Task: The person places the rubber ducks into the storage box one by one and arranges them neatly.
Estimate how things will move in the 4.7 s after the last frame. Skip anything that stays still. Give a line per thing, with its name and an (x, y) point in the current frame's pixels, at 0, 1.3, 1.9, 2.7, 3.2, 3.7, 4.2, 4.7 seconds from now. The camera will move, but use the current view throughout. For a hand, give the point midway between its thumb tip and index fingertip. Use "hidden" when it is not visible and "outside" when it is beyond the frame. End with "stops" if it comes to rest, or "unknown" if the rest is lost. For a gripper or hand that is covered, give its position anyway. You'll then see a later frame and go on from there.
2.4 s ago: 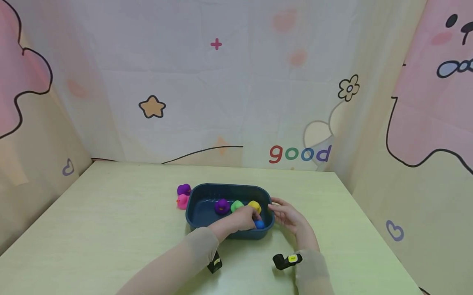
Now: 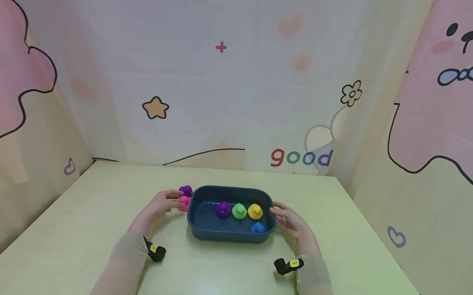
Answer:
pink rubber duck: (185, 203) (168, 198) (171, 201) (170, 201) (170, 201) (171, 201) (166, 195) (167, 187)
left hand: (191, 196) (176, 191) (177, 196) (176, 191) (178, 196) (180, 197) (177, 191) (177, 184)

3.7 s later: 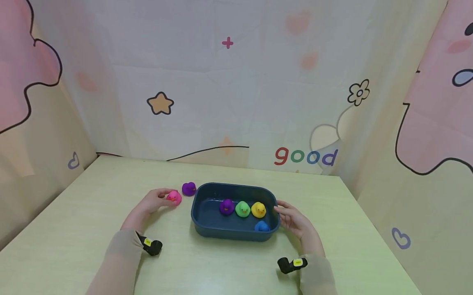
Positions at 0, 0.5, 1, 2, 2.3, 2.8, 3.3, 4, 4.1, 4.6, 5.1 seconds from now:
pink rubber duck: (174, 197) (170, 191) (170, 184) (205, 182) (223, 190) (242, 211) (248, 221) (247, 225) stops
left hand: (183, 194) (180, 188) (181, 181) (212, 179) (229, 186) (248, 207) (252, 217) (250, 221) (250, 221) (243, 197) (210, 171)

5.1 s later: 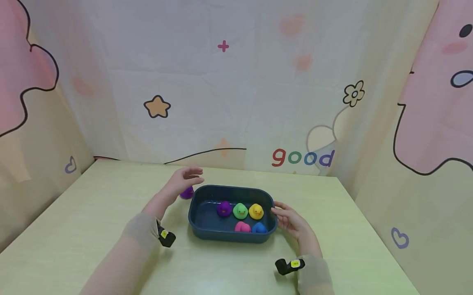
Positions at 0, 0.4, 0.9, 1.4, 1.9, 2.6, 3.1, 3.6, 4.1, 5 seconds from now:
purple rubber duck: (187, 193) (187, 193) (187, 193) (187, 190) (187, 189) (181, 183) (187, 179) (202, 183) (217, 200) (228, 218)
left hand: (208, 173) (197, 177) (196, 181) (196, 186) (197, 186) (191, 180) (197, 176) (210, 181) (225, 198) (234, 218)

